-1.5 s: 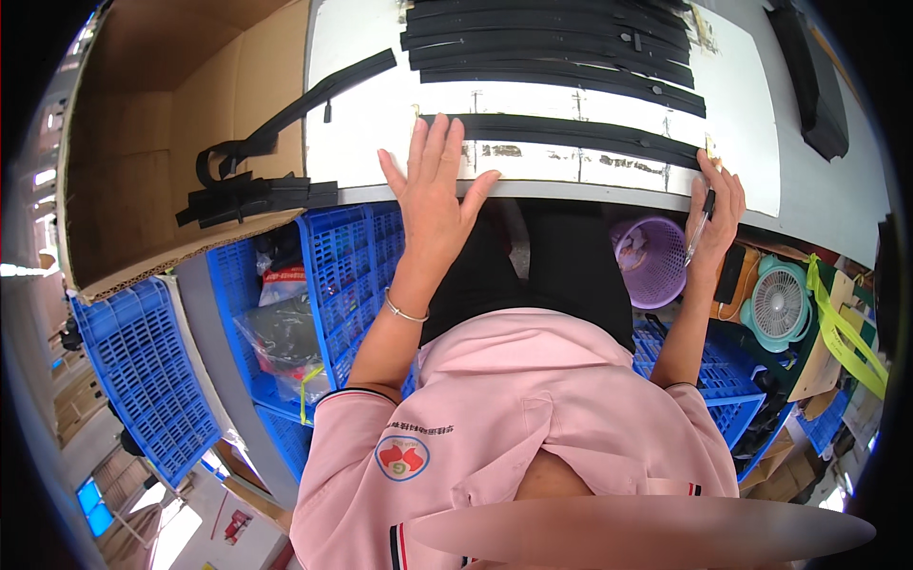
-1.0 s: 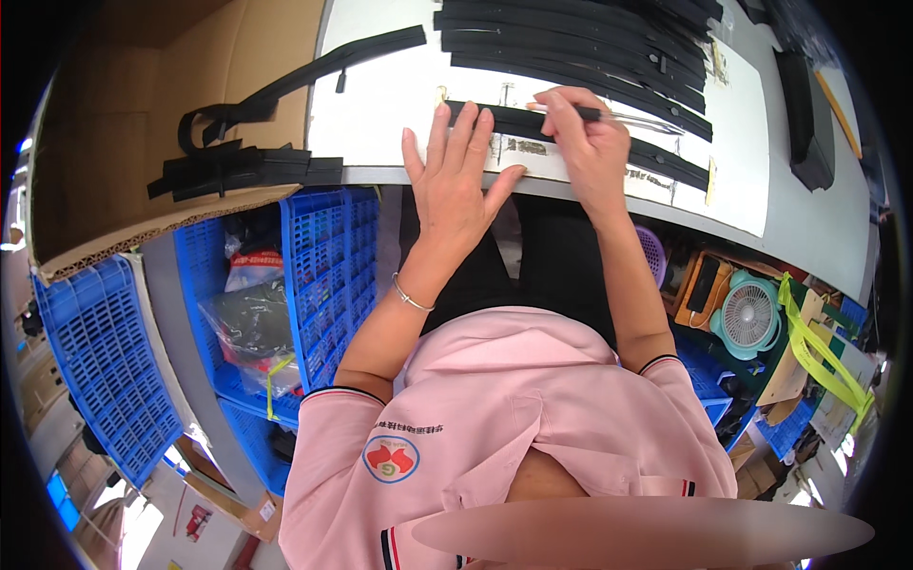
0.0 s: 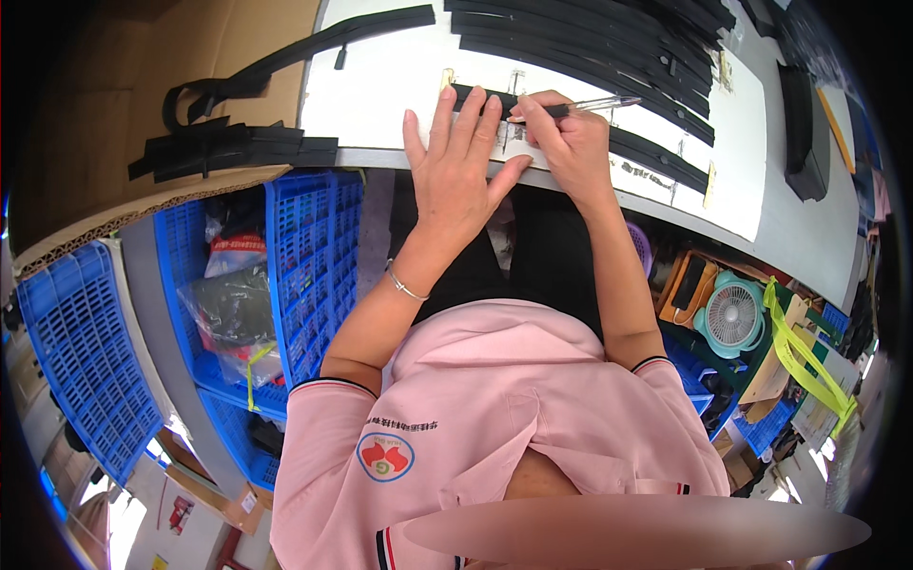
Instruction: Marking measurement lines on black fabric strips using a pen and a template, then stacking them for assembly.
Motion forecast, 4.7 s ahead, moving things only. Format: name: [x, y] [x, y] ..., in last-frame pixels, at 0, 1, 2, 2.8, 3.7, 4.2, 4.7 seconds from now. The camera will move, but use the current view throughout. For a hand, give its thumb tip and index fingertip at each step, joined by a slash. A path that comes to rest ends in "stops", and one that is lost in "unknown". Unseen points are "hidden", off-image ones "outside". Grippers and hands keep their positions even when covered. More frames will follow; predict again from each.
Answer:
clear pen with black grip: [575, 108] [660, 136] [714, 173] [710, 171] [691, 175] [684, 122] [651, 226]
black zipper strip: [588, 131] [588, 131] [588, 131] [588, 131] [575, 125] [588, 66] [599, 71]
black zipper strip: [285, 57] [285, 57] [285, 57] [285, 57] [285, 57] [409, 79] [554, 122]
left hand: [520, 162]/[495, 106] [580, 172]/[580, 124] [582, 142]/[583, 134] [655, 170]/[659, 162] [389, 41]/[383, 2] [497, 82]/[490, 63] [600, 167]/[606, 124]
right hand: [525, 104]/[516, 110] [622, 116]/[614, 128] [684, 150]/[667, 154] [688, 149]/[674, 155] [666, 149]/[677, 136] [658, 101]/[681, 85] [638, 192]/[666, 174]

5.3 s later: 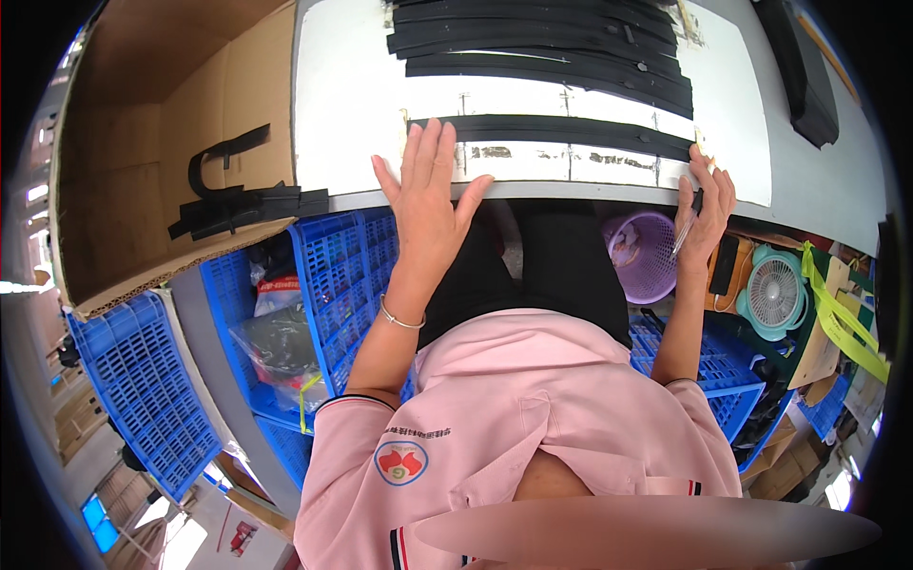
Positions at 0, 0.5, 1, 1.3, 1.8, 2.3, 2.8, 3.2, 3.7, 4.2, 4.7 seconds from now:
clear pen with black grip: [692, 217] [638, 133] [532, 99] [534, 99] [540, 103] [640, 109] [630, 111] [623, 115] [722, 140] [708, 139] [708, 146]
left hand: [486, 181]/[448, 132] [491, 179]/[455, 131] [497, 181]/[458, 130] [496, 180]/[457, 129] [494, 180]/[456, 132] [491, 181]/[455, 128] [570, 194]/[554, 141] [564, 190]/[553, 141] [559, 190]/[548, 143] [639, 157]/[641, 138] [640, 152]/[639, 140]
right hand: [682, 175]/[693, 163] [586, 113]/[576, 107] [478, 108]/[487, 117] [482, 112]/[487, 121] [490, 123]/[488, 129] [593, 102]/[584, 111] [579, 106]/[578, 111] [576, 120]/[576, 130] [682, 120]/[666, 123] [674, 125]/[663, 127] [673, 131]/[663, 137]

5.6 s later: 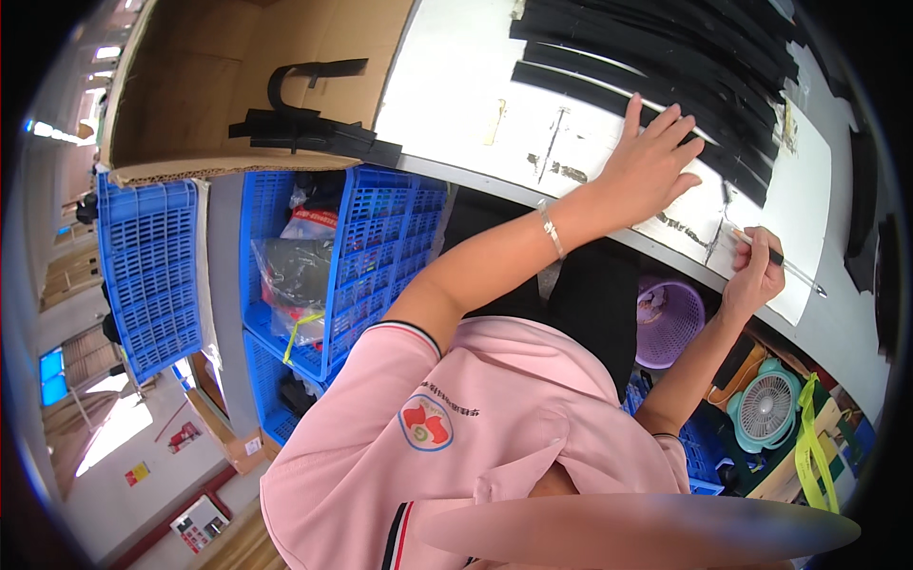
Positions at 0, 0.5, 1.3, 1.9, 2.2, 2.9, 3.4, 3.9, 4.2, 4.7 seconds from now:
clear pen with black grip: [782, 261] [783, 253] [784, 256] [778, 250] [775, 254] [683, 268] [719, 287] [734, 272] [727, 280] [734, 294]
black zipper strip: [317, 137] [317, 137] [365, 82] [394, 100] [531, 124] [607, 157] [640, 163] [644, 167] [639, 165] [637, 173]
black zipper strip: hidden hidden [349, 75] [370, 76] stops
black zipper strip: hidden hidden [340, 86] [357, 74] stops
left hand: [694, 186]/[697, 148] [363, 69]/[342, 70] [415, 77]/[398, 55] [532, 106]/[534, 98] [588, 159]/[586, 123] [671, 193]/[670, 178] [636, 197]/[636, 157] [598, 179]/[568, 119] [576, 176]/[555, 122] [574, 191]/[557, 136]
right hand: [761, 232]/[749, 228] [764, 227]/[753, 223] [763, 228]/[751, 225] [757, 219]/[747, 214] [757, 217]/[750, 206] [697, 237]/[709, 223] [739, 253]/[748, 239] [745, 241]/[754, 228] [744, 244]/[751, 228] [741, 259]/[752, 242]

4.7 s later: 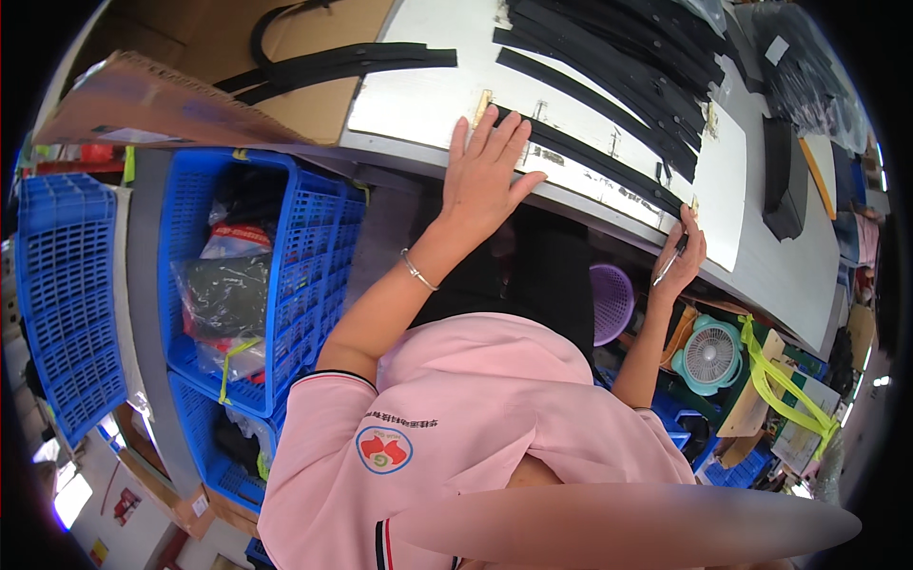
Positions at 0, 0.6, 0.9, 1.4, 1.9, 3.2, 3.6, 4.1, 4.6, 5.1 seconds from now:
clear pen with black grip: [676, 252] [608, 133] [593, 133] [592, 134] [596, 140] [651, 172] [705, 206] [702, 207] [690, 202] [687, 199]
left hand: [539, 177]/[525, 128] [537, 181]/[524, 131] [537, 183]/[523, 131] [536, 182]/[524, 133] [533, 181]/[520, 133] [585, 196]/[593, 168] [577, 193]/[587, 167] [623, 200]/[634, 183] [644, 199]/[650, 192] [644, 198]/[649, 190]
right hand: [678, 224]/[685, 209] [565, 117]/[557, 114] [552, 120]/[547, 129] [550, 126]/[545, 139] [553, 134]/[544, 144] [617, 161]/[609, 170] [678, 186]/[665, 186] [681, 187]/[668, 189] [670, 184]/[662, 190] [665, 189]/[656, 195]

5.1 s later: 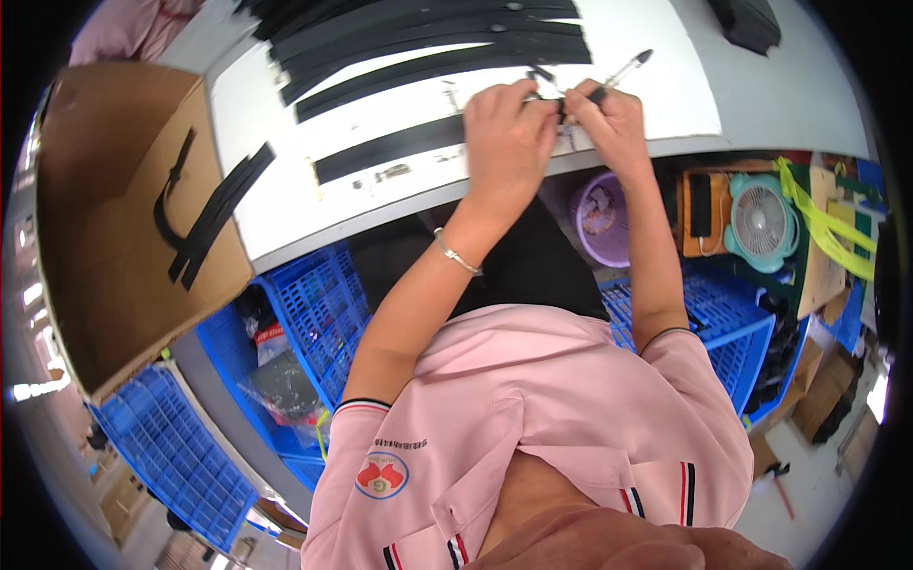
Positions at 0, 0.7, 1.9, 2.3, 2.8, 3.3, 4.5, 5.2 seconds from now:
clear pen with black grip: [606, 87] [579, 96] [592, 98] [588, 103] [536, 174] [626, 157] [637, 156] [425, 107]
black zipper strip: [458, 131] [441, 118] [440, 76] [440, 76] [440, 76] hidden hidden hidden
black zipper strip: [218, 208] [218, 210] [217, 226] [312, 182] [387, 151] [458, 101] [459, 125] [458, 126]
black zipper strip: [208, 212] [209, 216] [212, 230] [301, 196] [305, 200] [234, 232] stops
black zipper strip: [160, 211] [160, 211] [160, 211] [183, 210] [193, 206] stops
left hand: [552, 121]/[551, 108] [246, 183]/[236, 166] [241, 170]/[238, 165] [396, 131]/[396, 127] [449, 138]/[441, 114] [278, 189]/[246, 172] [414, 198]/[377, 158] [421, 193]/[371, 156]
right hand: [569, 94]/[568, 105] [534, 96]/[553, 62] [562, 71]/[569, 58] [561, 74]/[566, 63] [514, 152]/[513, 129] [601, 129]/[605, 111] [611, 129]/[613, 107] [379, 125]/[382, 129]

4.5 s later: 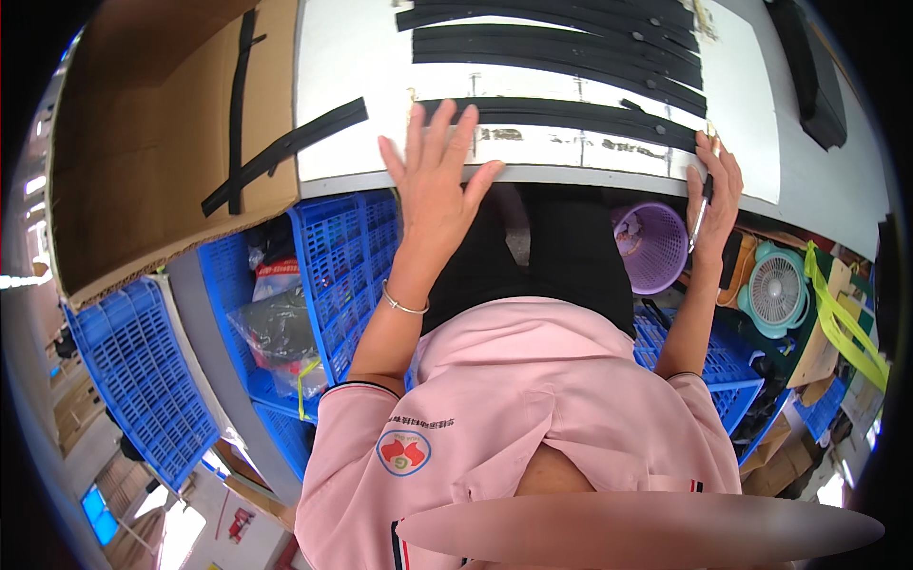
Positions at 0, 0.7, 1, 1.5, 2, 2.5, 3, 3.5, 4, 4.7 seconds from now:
clear pen with black grip: [706, 197] [549, 84] [548, 87] [542, 90] [626, 106] [650, 102] [638, 103] [719, 130] [723, 133] [714, 135]
left hand: [500, 168]/[476, 116] [508, 166]/[472, 112] [510, 166]/[471, 111] [509, 165]/[471, 112] [505, 165]/[467, 113] [571, 185]/[544, 112] [575, 177]/[559, 123] [569, 174]/[553, 122] [642, 152]/[647, 128] [651, 139]/[651, 126]
right hand: [691, 166]/[699, 147] [497, 84]/[493, 90] [496, 87]/[492, 93] [492, 101]/[495, 115] [576, 92]/[561, 103] [605, 87]/[595, 100] [596, 102]/[587, 111] [682, 114]/[667, 119] [691, 111]/[675, 119] [683, 120]/[673, 131]

